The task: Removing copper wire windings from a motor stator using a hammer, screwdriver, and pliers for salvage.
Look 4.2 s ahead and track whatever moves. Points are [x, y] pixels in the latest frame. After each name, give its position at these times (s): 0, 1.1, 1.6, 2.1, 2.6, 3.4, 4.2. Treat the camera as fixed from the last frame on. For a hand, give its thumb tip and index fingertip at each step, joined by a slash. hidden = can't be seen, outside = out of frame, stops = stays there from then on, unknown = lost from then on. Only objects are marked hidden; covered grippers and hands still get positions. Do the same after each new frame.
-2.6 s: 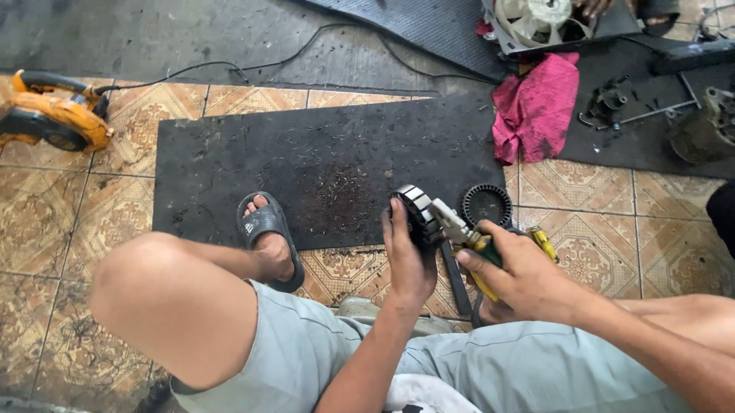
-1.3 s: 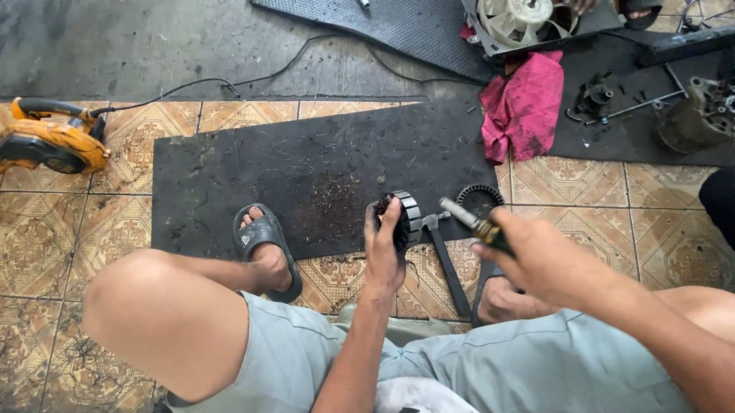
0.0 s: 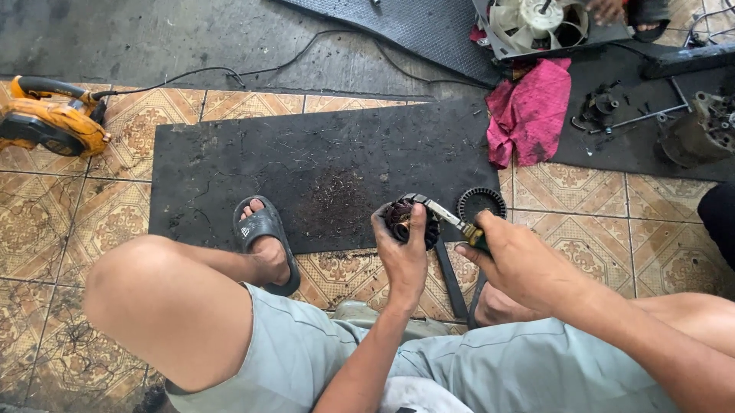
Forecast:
motor stator with copper windings: [411, 221] [400, 221] [395, 219] [425, 241] [438, 234] [444, 254] [425, 242]
pliers with yellow-green handles: [464, 227] [467, 238] [470, 229] [497, 191] [502, 209] [520, 191] [482, 247]
left hand: [421, 211]/[406, 208] [407, 217]/[379, 202] [372, 202]/[372, 202] [409, 228]/[424, 209] [441, 231]/[434, 207] [466, 279]/[440, 222] [424, 249]/[418, 208]
right hand: [464, 253]/[479, 230] [458, 261]/[471, 241] [465, 255]/[479, 231] [481, 216]/[502, 197] [490, 233]/[509, 210] [507, 214]/[522, 200] [493, 272]/[494, 255]

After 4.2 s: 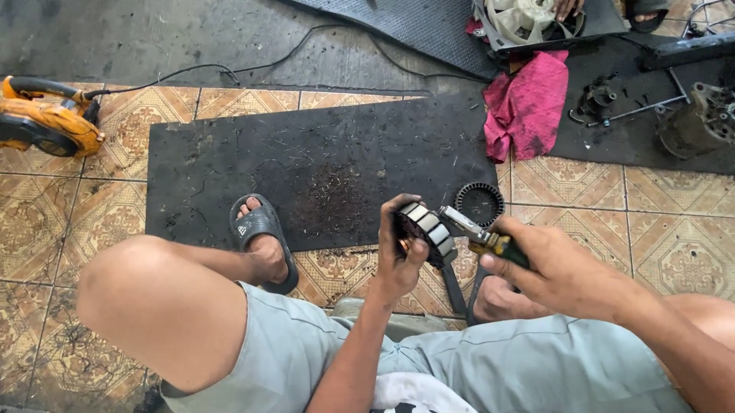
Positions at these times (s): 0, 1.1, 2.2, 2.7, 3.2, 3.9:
motor stator with copper windings: [424, 233] [403, 210] [397, 212] [397, 204] [402, 204] [412, 216]
pliers with yellow-green handles: [483, 237] [474, 241] [481, 201] [468, 256] [472, 233] [459, 219]
left hand: [423, 240]/[417, 198] [394, 200]/[394, 195] [399, 198]/[391, 191] [405, 192]/[377, 192] [401, 201]/[398, 192] [402, 192]/[387, 216]
right hand: [494, 264]/[495, 246] [486, 275]/[493, 253] [475, 231]/[488, 210] [476, 288]/[473, 256] [481, 262]/[481, 237] [462, 249]/[474, 215]

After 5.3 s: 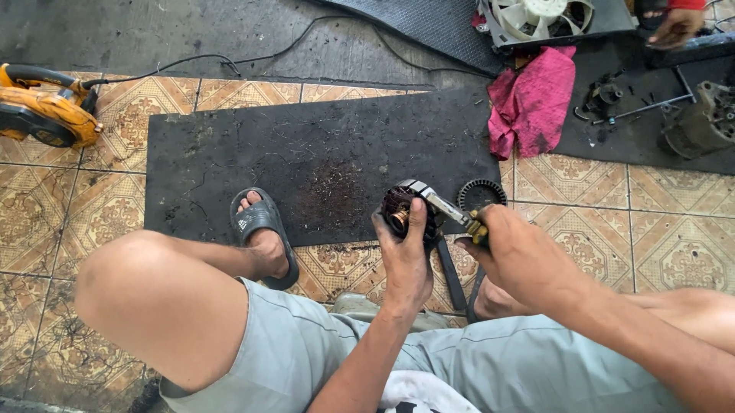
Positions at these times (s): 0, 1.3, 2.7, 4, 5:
motor stator with copper windings: [411, 212] [418, 222] [403, 211] [415, 221] [449, 231]
pliers with yellow-green handles: [465, 220] [518, 218] [468, 232] [465, 236] [505, 221]
left hand: [417, 208]/[409, 204] [420, 215]/[417, 202] [408, 192]/[395, 194] [383, 196]/[421, 191] [458, 235]/[446, 199]
right hand: [469, 252]/[484, 221] [518, 252]/[524, 219] [465, 258]/[477, 234] [462, 261]/[470, 231] [508, 245]/[508, 221]

